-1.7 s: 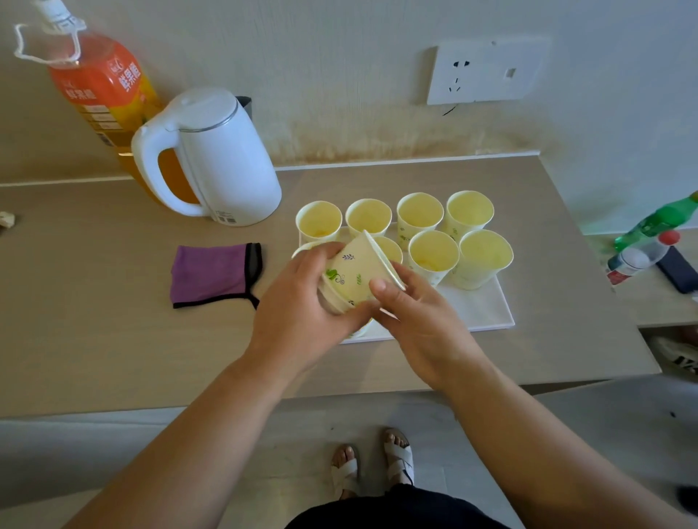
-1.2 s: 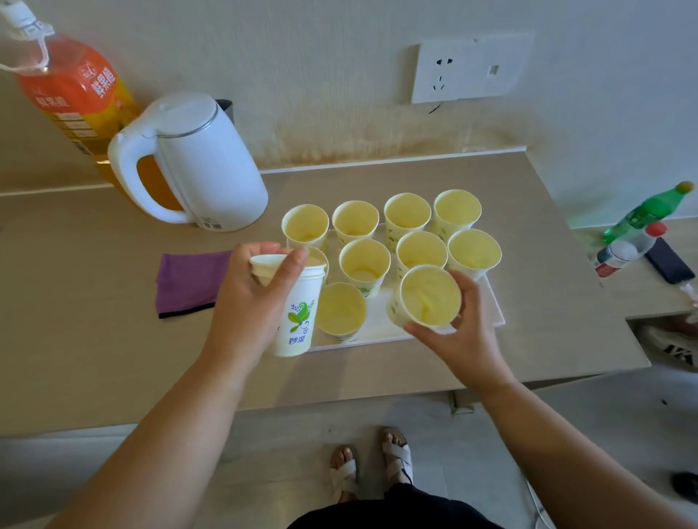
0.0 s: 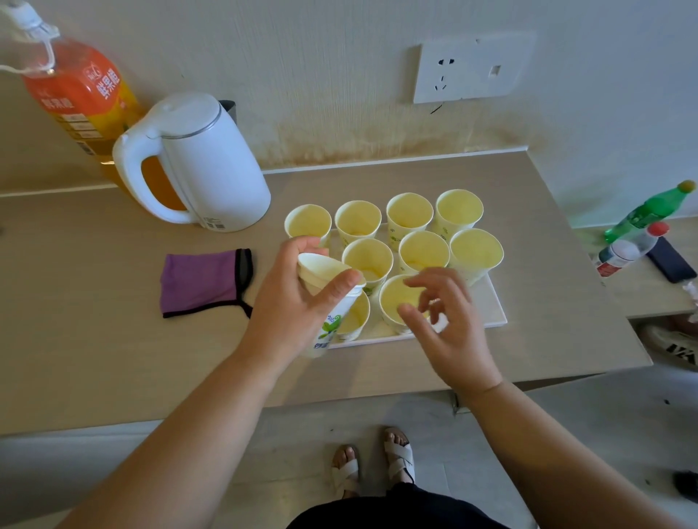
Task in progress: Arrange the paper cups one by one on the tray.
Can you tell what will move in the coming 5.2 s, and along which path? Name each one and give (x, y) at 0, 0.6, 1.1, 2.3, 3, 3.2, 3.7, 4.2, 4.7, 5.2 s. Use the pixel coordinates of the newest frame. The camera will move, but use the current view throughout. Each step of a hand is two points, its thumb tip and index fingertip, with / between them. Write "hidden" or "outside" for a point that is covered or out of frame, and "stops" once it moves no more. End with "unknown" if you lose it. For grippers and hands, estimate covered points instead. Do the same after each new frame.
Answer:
paper cup with green print: (328, 274) (370, 260) (385, 252) (380, 255) (403, 272) (402, 274) (378, 259) (374, 251) (366, 230) (379, 227)
paper cup with green print: (328, 311) (352, 289) (361, 283) (365, 280) (368, 290) (364, 292) (362, 284) (360, 274) (339, 296) (339, 300)
left hand: (362, 274)/(326, 237) (394, 299)/(347, 218) (398, 298)/(360, 221) (385, 298)/(363, 215) (396, 325)/(393, 241) (393, 327)/(391, 242) (370, 293)/(361, 226) (363, 284)/(355, 218) (375, 301)/(384, 265) (368, 297)/(366, 256)
right hand: (399, 301)/(404, 280) (388, 277)/(383, 286) (396, 266)/(397, 281) (397, 218)/(393, 245) (380, 252)/(385, 248) (381, 256)/(386, 249) (369, 238)/(388, 266) (373, 230)/(387, 252) (388, 240)/(392, 259) (401, 236)/(388, 212)

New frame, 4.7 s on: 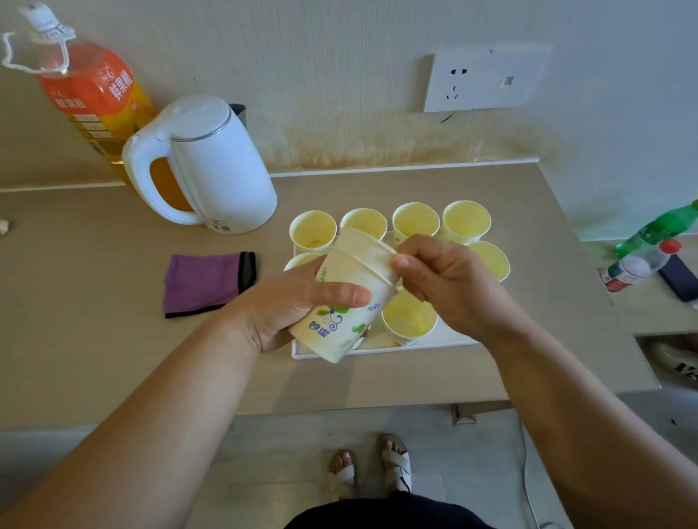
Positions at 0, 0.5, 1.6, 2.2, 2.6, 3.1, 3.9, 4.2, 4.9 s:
paper cup with green print: (368, 254) (378, 246) (470, 305) (466, 309) (462, 314) stops
paper cup with green print: (340, 309) (340, 312) (361, 286) (371, 289) (378, 288) (375, 284) (392, 229) (349, 194) (294, 169)
paper cup with green print: (491, 262) (491, 262) (491, 262) (491, 262) (491, 262) (480, 261) (453, 199) stops
left hand: (375, 318)/(387, 278) (369, 312)/(370, 268) (387, 273)/(375, 245) (401, 278)/(385, 247) (409, 278)/(393, 248) (403, 271)/(386, 242) (430, 259)/(374, 174) (361, 228)/(309, 168) (256, 258)/(236, 244)
right hand: (392, 253)/(395, 273) (404, 253)/(393, 224) (449, 330)/(489, 289) (445, 341)/(480, 292) (526, 271)/(526, 260) (499, 257)/(490, 260) (385, 249)/(370, 231) (337, 216)/(339, 189) (286, 183)/(307, 157)

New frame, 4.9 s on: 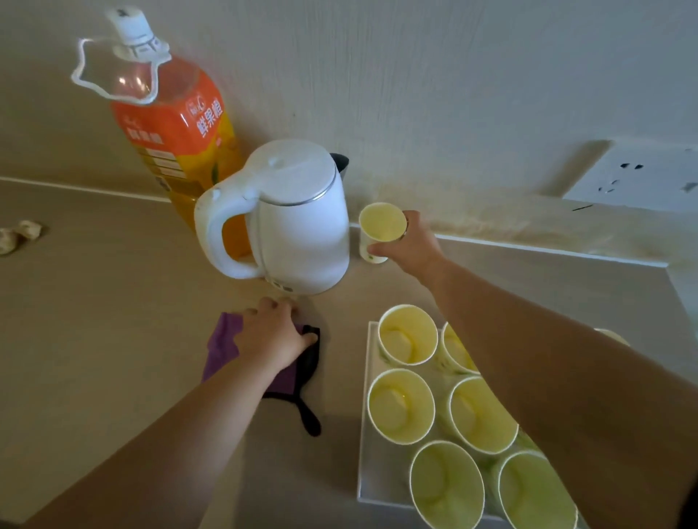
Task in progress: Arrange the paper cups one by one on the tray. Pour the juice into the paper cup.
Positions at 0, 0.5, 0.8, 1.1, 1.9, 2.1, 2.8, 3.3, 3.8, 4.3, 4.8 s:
white electric kettle: (292, 220) (292, 220) (292, 220) (292, 221) (268, 238) (272, 298) (271, 420) (292, 379) (302, 361) (300, 352) (297, 352)
left hand: (317, 332)/(293, 305) (318, 324)/(294, 304) (224, 262)/(188, 246) (245, 218)/(233, 203) (214, 213)/(185, 177) (196, 272)/(130, 238) (222, 420)/(154, 353) (266, 381)/(247, 291) (309, 381)/(272, 269) (320, 344)/(291, 268) (317, 310)/(300, 265)
right hand: (369, 247)/(396, 216) (365, 254)/(402, 214) (385, 223)/(388, 208) (335, 213)/(332, 182) (359, 206)/(355, 206) (390, 178)/(369, 174) (335, 352)/(309, 275) (370, 325)/(356, 258) (383, 316)/(374, 258) (382, 319)/(372, 262) (384, 324)/(374, 266)

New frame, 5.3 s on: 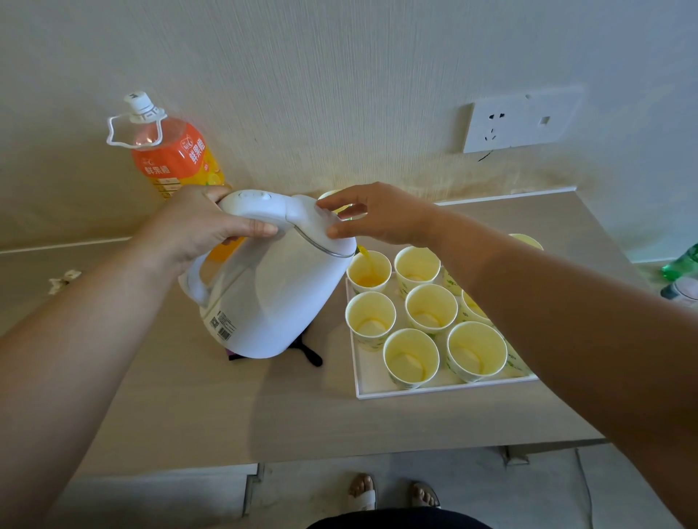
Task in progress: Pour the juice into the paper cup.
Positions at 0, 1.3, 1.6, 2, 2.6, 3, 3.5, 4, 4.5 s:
white electric kettle: (277, 276) (262, 270) (260, 269) (255, 266) (252, 260) (251, 259) (253, 257) (256, 258) (282, 266)
left hand: (276, 230)/(261, 211) (274, 222)/(247, 200) (259, 210)/(242, 199) (271, 224)/(241, 194) (255, 205)/(233, 187) (260, 205)/(236, 183) (259, 201)/(236, 182) (272, 208)/(244, 186) (286, 223)/(269, 200)
right hand: (326, 234)/(315, 206) (320, 222)/(306, 193) (318, 221)/(304, 192) (315, 218)/(302, 189) (314, 213)/(300, 184) (313, 211)/(299, 182) (315, 211)/(301, 183) (316, 212)/(304, 185) (331, 225)/(321, 198)

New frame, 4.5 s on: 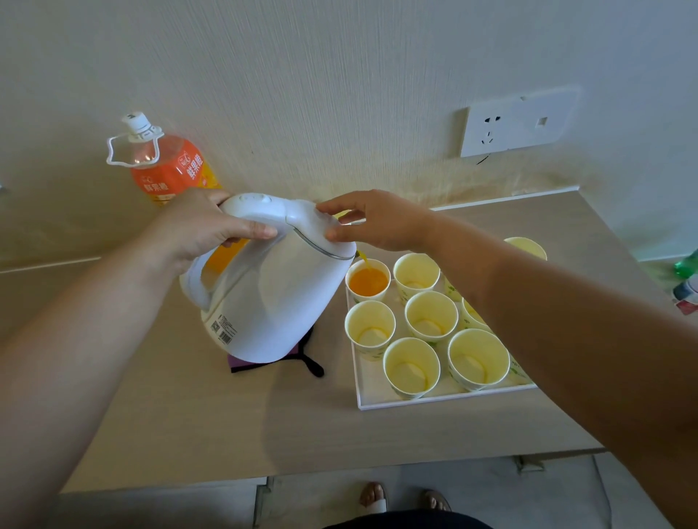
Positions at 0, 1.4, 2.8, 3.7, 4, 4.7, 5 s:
white electric kettle: (278, 279) (332, 244) (316, 249) (309, 243) (308, 242) stops
left hand: (281, 237)/(264, 214) (358, 191)/(318, 180) (328, 195)/(303, 184) (326, 187)/(292, 173) (324, 183)/(291, 172) (320, 184)/(289, 173) (331, 181)/(298, 173)
right hand: (326, 237)/(315, 210) (385, 196)/(371, 169) (378, 208)/(364, 177) (373, 200)/(361, 168) stops

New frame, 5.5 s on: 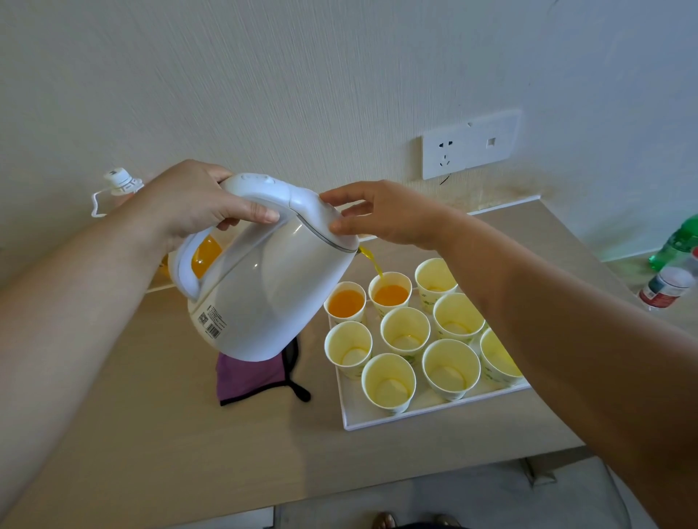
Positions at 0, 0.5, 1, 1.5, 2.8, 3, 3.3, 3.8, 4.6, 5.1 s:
white electric kettle: (270, 270) (272, 270) (275, 269) (277, 269) (279, 266) (264, 295) (246, 350) (247, 380) (240, 381) (231, 386)
left hand: (280, 218)/(249, 210) (283, 216)/(257, 213) (288, 216)/(258, 213) (290, 217)/(261, 209) (259, 220)/(237, 205) (239, 253)/(226, 223) (234, 311)/(226, 274) (252, 327)/(231, 313) (250, 323)/(227, 312) (240, 324)/(216, 314)
right hand: (329, 229)/(317, 198) (332, 229)/(321, 198) (336, 228)/(325, 199) (338, 230)/(326, 200) (317, 208)/(305, 180) (299, 235)/(288, 204) (291, 292)/(278, 256) (302, 328)/(286, 290) (299, 325)/(283, 288) (295, 324)/(279, 288)

